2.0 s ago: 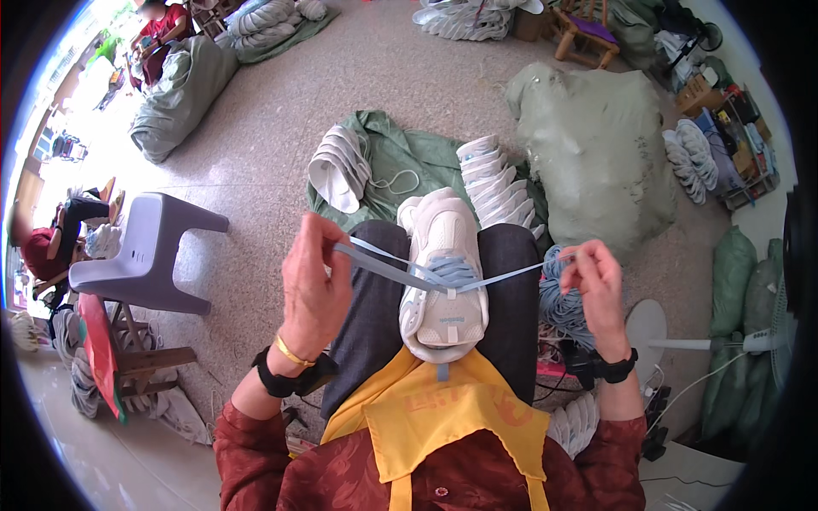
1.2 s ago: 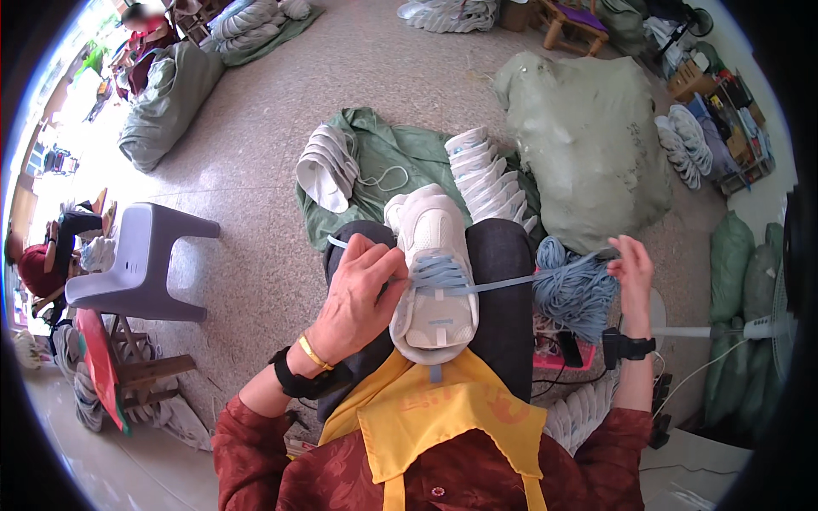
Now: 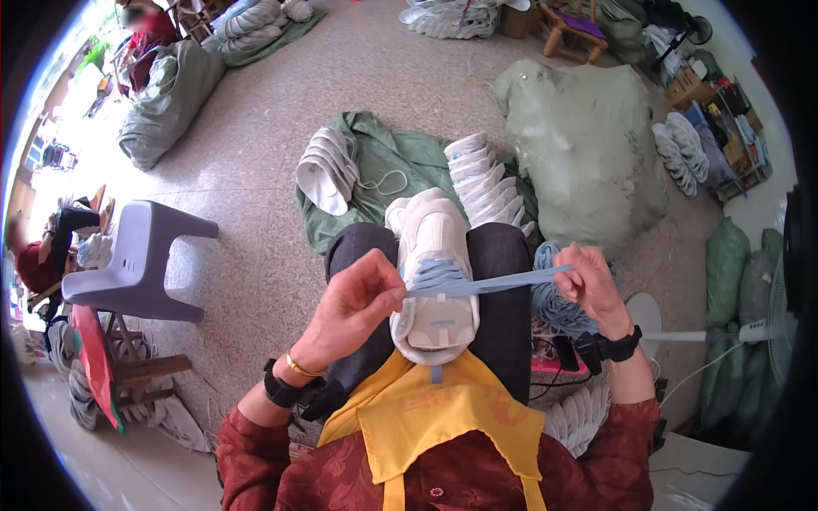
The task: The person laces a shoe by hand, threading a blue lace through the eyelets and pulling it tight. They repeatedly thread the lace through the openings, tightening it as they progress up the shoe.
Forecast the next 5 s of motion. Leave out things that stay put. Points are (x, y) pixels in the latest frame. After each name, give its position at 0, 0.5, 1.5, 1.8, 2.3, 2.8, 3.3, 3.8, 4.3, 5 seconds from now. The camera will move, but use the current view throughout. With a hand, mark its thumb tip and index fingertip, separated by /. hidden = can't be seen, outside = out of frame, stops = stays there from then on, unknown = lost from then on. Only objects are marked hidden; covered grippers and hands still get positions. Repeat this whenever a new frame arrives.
left hand: (402, 293)/(398, 290) (430, 308)/(425, 302) (423, 308)/(424, 292) (424, 307)/(424, 292) (425, 307)/(425, 294) (426, 301)/(424, 290) (312, 289)/(308, 289) (184, 309)/(181, 308) (377, 322)/(377, 306) (360, 309)/(354, 311)
right hand: (574, 240)/(579, 281) (528, 260)/(531, 255) (463, 295)/(473, 292) (463, 294)/(471, 293) (464, 296)/(468, 290) (457, 294)/(460, 286) (480, 281)/(487, 277) (468, 285)/(469, 275) (485, 292)/(485, 286) (500, 303)/(505, 300)

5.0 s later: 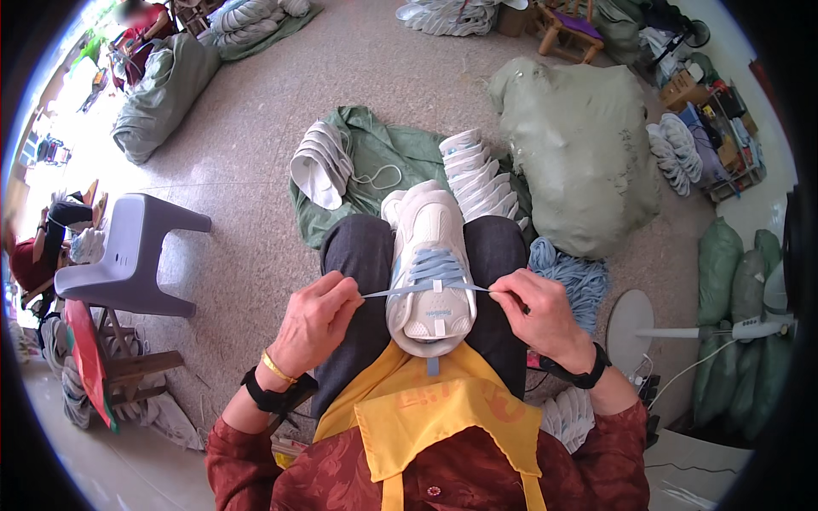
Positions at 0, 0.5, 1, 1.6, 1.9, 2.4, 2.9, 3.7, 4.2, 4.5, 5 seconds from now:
left hand: (355, 300)/(350, 302) (254, 302)/(249, 303) (178, 298)/(173, 299) (191, 251)/(184, 250) (192, 198)/(190, 203) (380, 295)/(377, 294) (374, 293)/(372, 291) (375, 290)/(371, 287) (376, 290)/(371, 287) (377, 289)/(371, 286) (392, 282)/(387, 280)
right hand: (496, 294)/(501, 292) (578, 270)/(578, 266) (621, 271)/(619, 268) (574, 265)/(575, 272) (591, 191)/(585, 200) (476, 251)/(474, 254) (474, 278)/(476, 269) stops

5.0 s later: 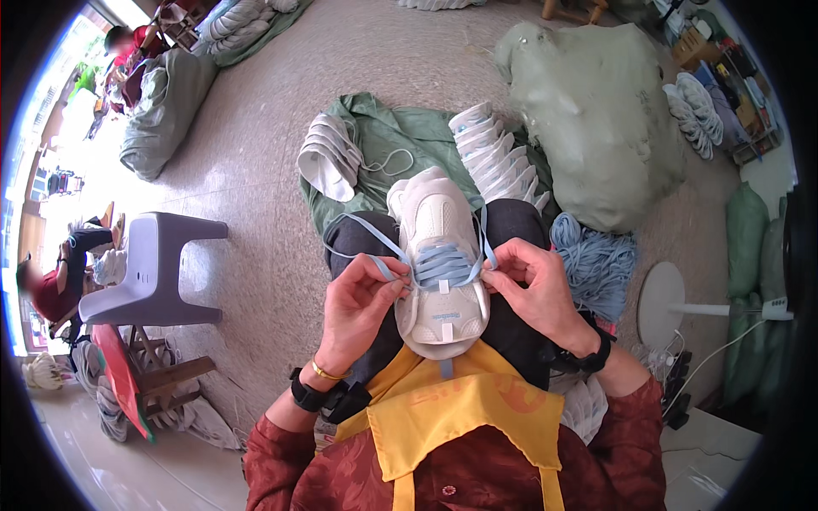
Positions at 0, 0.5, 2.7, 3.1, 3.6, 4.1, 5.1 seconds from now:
blue shoelace: (442, 267) (443, 266) (437, 264) (460, 305) (443, 278) stops
left hand: (399, 282)/(393, 281) (407, 288)/(394, 284) (405, 298)/(405, 287) (457, 309)/(462, 297) (326, 309)/(325, 318) (388, 314)/(392, 300) (411, 302)/(406, 287)
right hand: (486, 273)/(489, 267) (486, 270)/(493, 263) (451, 301)/(457, 294) (472, 310)/(481, 303) (604, 270)/(609, 280) (519, 301)/(517, 290) (575, 317)/(577, 319)

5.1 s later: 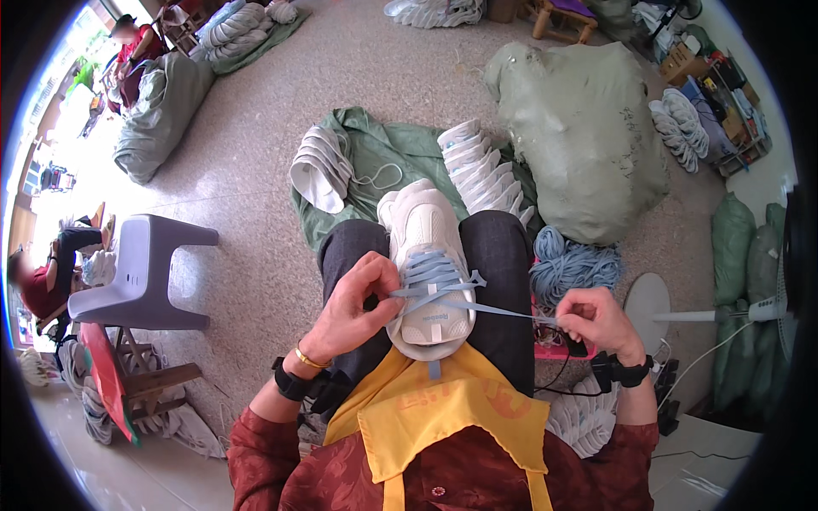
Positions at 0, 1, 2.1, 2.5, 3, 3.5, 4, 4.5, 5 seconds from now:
left hand: (400, 306)/(396, 292) (412, 344)/(392, 325) (276, 361)/(262, 352) (316, 360)/(302, 349) (284, 342)/(275, 342) (255, 337)/(247, 335) (219, 336)/(213, 336) (211, 326)/(205, 328) (220, 321)/(214, 322)
right hand: (558, 322)/(560, 324) (523, 290)/(525, 283) (476, 294)/(474, 279) (490, 316)/(488, 301) (509, 295)/(512, 288) (587, 275)/(585, 270) (607, 266)/(601, 262) (596, 270)/(595, 272) (580, 276)/(582, 279)

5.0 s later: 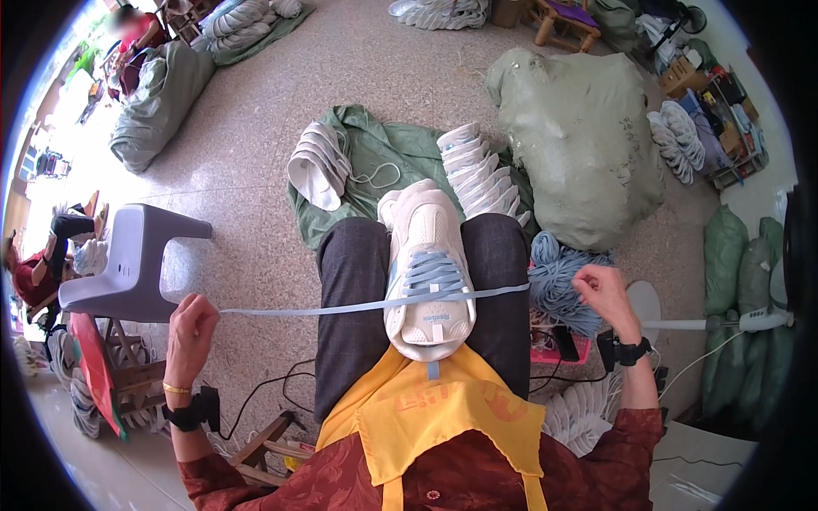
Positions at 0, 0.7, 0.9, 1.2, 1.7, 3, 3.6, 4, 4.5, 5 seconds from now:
left hand: (213, 317)/(207, 317) (308, 328)/(302, 330) (362, 345)/(354, 343) (379, 333)/(368, 332) (379, 306)/(369, 307) (388, 306)/(380, 302) (379, 305)/(371, 303) stops
right hand: (576, 281)/(578, 284) (533, 277)/(526, 277) (504, 301)/(497, 299) (497, 301)/(491, 298) (479, 296)/(475, 293) (481, 288)/(481, 286) (475, 293)/(476, 291) (473, 289)/(474, 287) (467, 290)/(470, 288) (466, 294)/(478, 285)

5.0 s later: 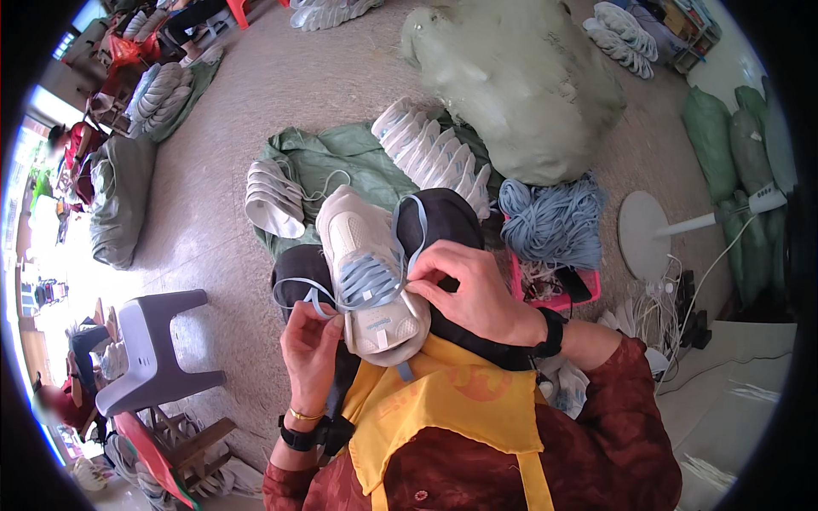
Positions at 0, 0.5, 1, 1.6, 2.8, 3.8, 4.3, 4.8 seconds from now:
blue shoelace: (367, 281) (372, 281) (374, 280) (373, 274) (348, 292) (370, 293) (369, 293) (376, 293)
left hand: (338, 318)/(327, 321) (345, 315)/(334, 320) (349, 313)/(338, 317) (352, 315)/(343, 319) (391, 330)/(386, 319) (340, 328)/(337, 318) (343, 310)/(342, 307) (339, 324)/(328, 308)
right hand: (412, 288)/(421, 275) (421, 296)/(412, 276) (423, 300)/(414, 288) (374, 323)/(369, 312) (381, 332)/(390, 327) (413, 293)/(407, 288) (403, 270)/(403, 269) (421, 260)/(422, 258)

